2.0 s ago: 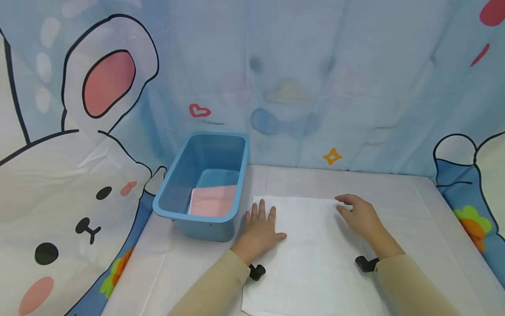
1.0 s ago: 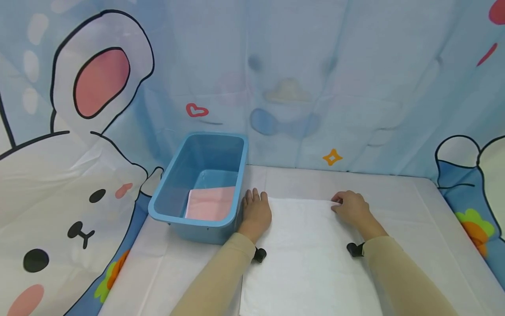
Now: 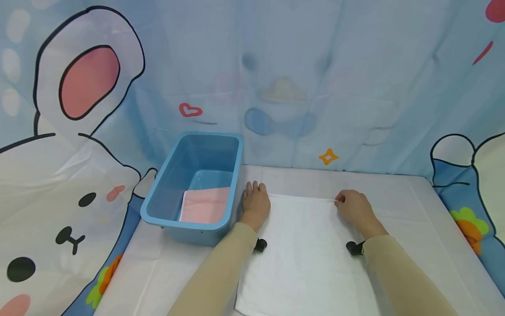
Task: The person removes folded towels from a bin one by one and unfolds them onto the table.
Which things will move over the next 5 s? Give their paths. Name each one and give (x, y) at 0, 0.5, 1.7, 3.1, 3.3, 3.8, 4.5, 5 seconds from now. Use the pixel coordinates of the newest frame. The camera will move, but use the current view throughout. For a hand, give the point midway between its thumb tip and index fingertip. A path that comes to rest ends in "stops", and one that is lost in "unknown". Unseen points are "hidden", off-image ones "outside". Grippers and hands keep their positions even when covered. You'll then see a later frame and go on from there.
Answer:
left hand: (276, 189) (281, 190) (314, 247) (310, 219) (308, 216) (303, 209) (315, 229) (317, 252)
right hand: (348, 202) (349, 198) (310, 250) (326, 219) (329, 216) (334, 213) (323, 233) (320, 255)

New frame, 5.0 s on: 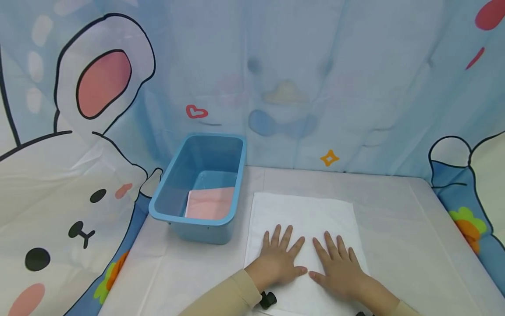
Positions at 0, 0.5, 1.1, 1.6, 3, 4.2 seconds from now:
left hand: (319, 250) (313, 265) unknown
right hand: (322, 253) (330, 268) (339, 285) (341, 291) (364, 233) (371, 237)

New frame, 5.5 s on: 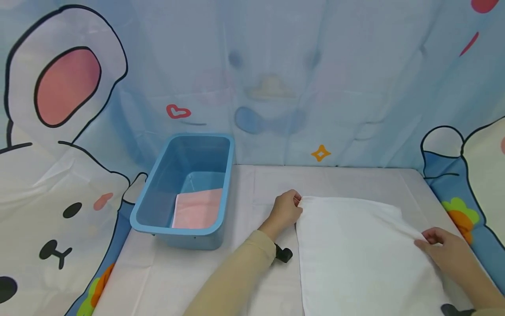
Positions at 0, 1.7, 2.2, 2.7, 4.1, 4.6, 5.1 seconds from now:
white towel: (364, 255) (409, 258) stops
left hand: (313, 202) (365, 249) (386, 291) (389, 301) (384, 306) (374, 274) (351, 229)

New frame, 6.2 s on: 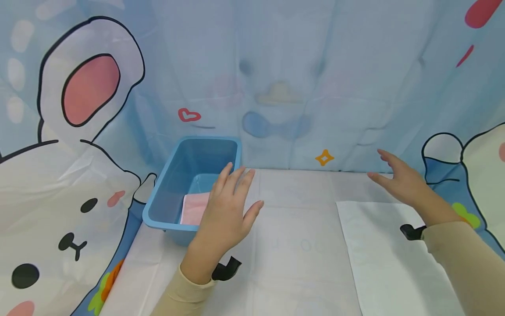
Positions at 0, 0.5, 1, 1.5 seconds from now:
left hand: (271, 186) (235, 193) (220, 211) unknown
right hand: (383, 160) (351, 147) (313, 143) unknown

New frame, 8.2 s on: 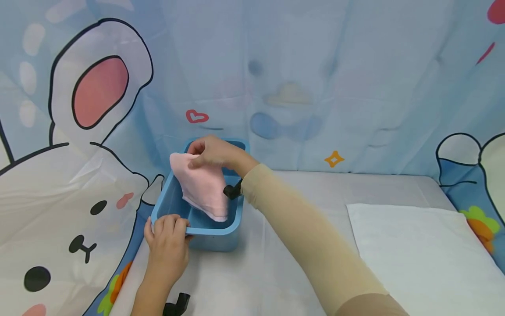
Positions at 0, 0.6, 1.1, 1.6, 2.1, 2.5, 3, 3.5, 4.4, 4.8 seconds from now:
pink towel: (203, 184) (209, 175) (240, 175) (282, 190) (294, 245) (272, 267) (280, 246) (283, 240) stops
left hand: (206, 229) (206, 229) (206, 229) (206, 230) (206, 230) (206, 230) (207, 229) (207, 229) (236, 235) (261, 243)
right hand: (204, 165) (212, 153) (247, 150) (296, 167) (304, 224) (289, 241) (295, 218) (299, 212) (277, 204) (275, 210)

